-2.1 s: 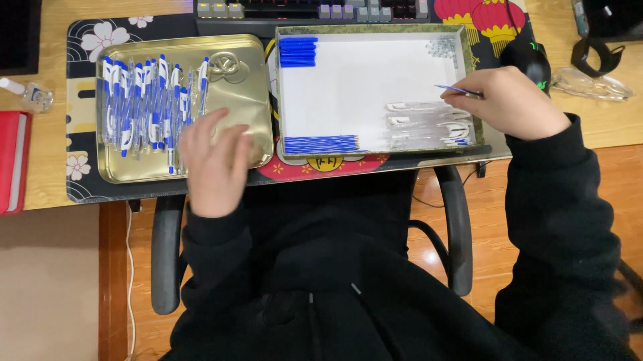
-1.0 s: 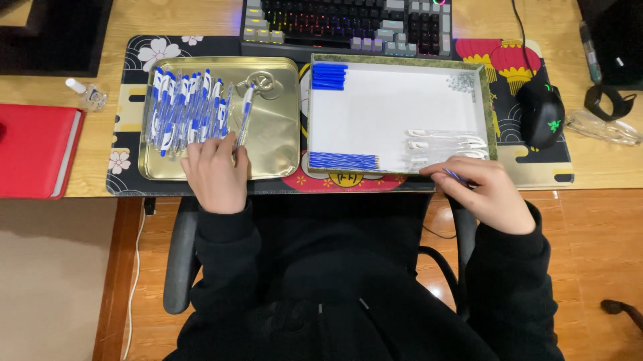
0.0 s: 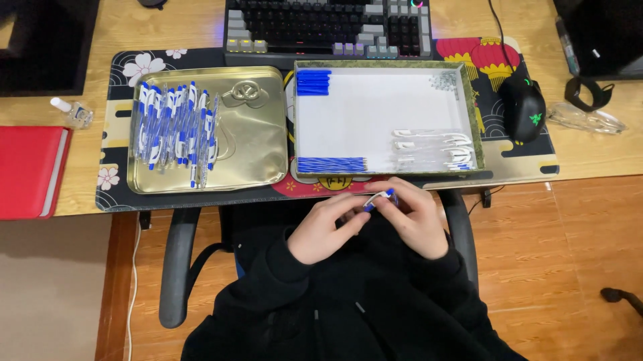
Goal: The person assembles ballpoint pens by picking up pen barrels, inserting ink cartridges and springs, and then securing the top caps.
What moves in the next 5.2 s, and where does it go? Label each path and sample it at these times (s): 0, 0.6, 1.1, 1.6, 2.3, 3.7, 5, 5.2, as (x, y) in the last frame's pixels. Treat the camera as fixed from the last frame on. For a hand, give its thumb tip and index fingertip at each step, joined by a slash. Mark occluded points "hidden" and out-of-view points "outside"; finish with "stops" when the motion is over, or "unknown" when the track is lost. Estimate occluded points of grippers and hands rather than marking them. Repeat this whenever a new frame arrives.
blue ink refill: (393, 199) (399, 196) (397, 211) (395, 207) (415, 190) (420, 166) (310, 64) (316, 61)
clear pen barrel with white clip: (374, 203) (360, 196) (345, 189) (349, 196) (357, 201) (374, 214) (367, 212) (362, 208)
blue pen plunger cap: (388, 193) (370, 186) (324, 175) (336, 188) (357, 196) (374, 139) (309, 71) (309, 70)
left hand: (365, 214)/(374, 201) (356, 199)/(358, 190) (344, 190)/(344, 174) (356, 202)/(347, 186) (364, 209)/(361, 194) (374, 221)/(380, 210) (364, 219)/(373, 210) (361, 215)/(370, 206)
right hand: (373, 197)/(365, 186) (387, 188)/(369, 187) (375, 200)/(359, 193) (374, 196)/(359, 194) (415, 180)/(390, 204) (381, 158)/(371, 153) (311, 69)/(318, 62) (316, 66)/(322, 62)

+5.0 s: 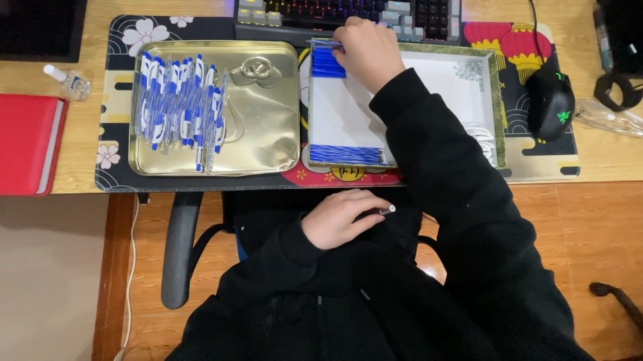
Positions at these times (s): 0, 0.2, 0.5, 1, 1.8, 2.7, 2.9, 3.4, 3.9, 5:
blue ink refill: (330, 43) (338, 41) (368, 68) (384, 168) (574, 33) (539, 39) (526, 39) (480, 55) (476, 75) (463, 107)
clear pen barrel with white clip: (386, 211) (383, 208) (365, 186) (355, 167) (494, 53) (515, 47) (519, 47) (484, 50) (478, 65) (451, 116)
blue ink refill: hidden hidden hidden hidden (369, 135) (347, 146) (352, 146) stops
left hand: (381, 217)/(390, 207) (379, 214)/(389, 203) (362, 195)/(372, 174) (318, 158)/(319, 146) (340, 171)/(346, 162) (318, 158)/(320, 146) (317, 157)/(320, 146) (317, 154)/(318, 139) (317, 154)/(319, 140) (310, 153)/(314, 139)
right hand: (330, 49)/(338, 41) (337, 46)/(343, 42) (352, 73)/(356, 78) (372, 176)/(360, 159) (498, 32)/(486, 41) (478, 47)/(476, 49) (490, 44)/(490, 52) (478, 60)/(487, 72) (481, 81)/(485, 89) (457, 115)/(459, 111)

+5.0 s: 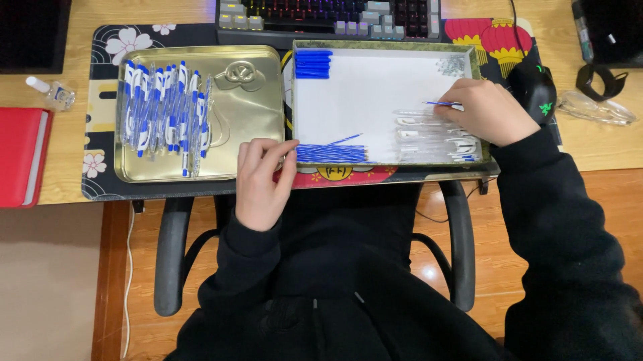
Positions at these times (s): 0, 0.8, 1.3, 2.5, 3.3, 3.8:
blue ink refill: (444, 103) (373, 141) (345, 150) (349, 139) (394, 219) (404, 211)
clear pen barrel with white clip: (206, 118) (211, 113) (220, 120) (266, 143) (340, 189) (353, 218)
blue pen plunger cap: (203, 154) hidden hidden (215, 152) (317, 180) (335, 198)
left hand: (292, 154)/(295, 140) (234, 142)/(224, 133) (235, 142)/(228, 132) (241, 148)/(242, 135) (342, 189)/(341, 174) (356, 216)/(357, 200)
right hand: (438, 112)/(441, 107) (373, 143)/(367, 134) (348, 153)/(341, 148) (348, 141)/(342, 135) (370, 204)/(350, 193) (394, 204)/(364, 214)

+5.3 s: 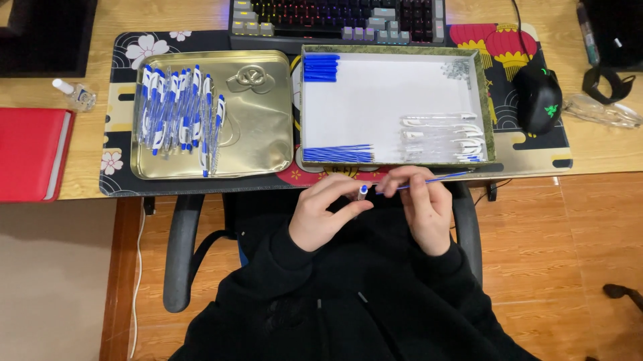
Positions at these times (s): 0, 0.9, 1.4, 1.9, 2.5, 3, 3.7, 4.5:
blue ink refill: (424, 182) (428, 93) (321, 39) (317, 47) (386, 180) (411, 148) (433, 121) (522, 44)
clear pen barrel with white clip: (362, 194) (373, 200) (366, 197) (362, 195) (352, 183) (379, 138) (409, 103) (511, 34)
blue pen plunger cap: (364, 189) (376, 80) (317, 54) (313, 54) (321, 53) stops
blue ink refill: hidden hidden hidden hidden hidden hidden (358, 136) (340, 146)
left hand: (369, 201)/(369, 185) (374, 207)/(383, 193) (365, 205)/(374, 190) (362, 203)/(371, 184) (332, 174)/(328, 157) (346, 175)/(349, 170) (334, 170)/(335, 167) (306, 156)/(306, 147)
right hand: (417, 177)/(385, 179) (386, 92)/(393, 75) (325, 49)/(331, 47) (319, 51)/(324, 48) (365, 174)/(356, 165) (375, 147)/(375, 141) (398, 102)/(386, 101) (489, 52)/(490, 61)

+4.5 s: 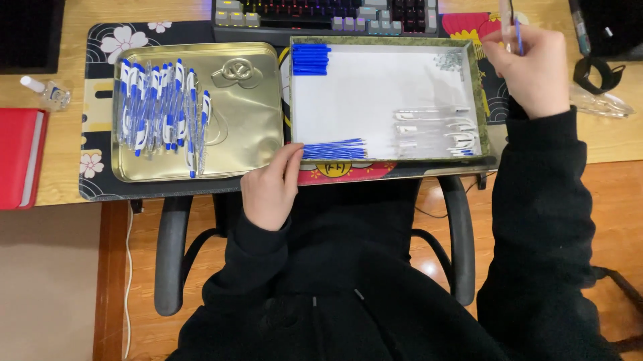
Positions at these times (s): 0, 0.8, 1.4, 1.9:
blue ink refill: (519, 36) (466, 39) (461, 91) (459, 98)
clear pen barrel with white clip: (507, 25) (468, 30) (433, 102) (433, 109)
right hand: (485, 44)/(486, 53) (461, 48)/(473, 55) (447, 107)/(446, 103) (451, 108)/(444, 105)

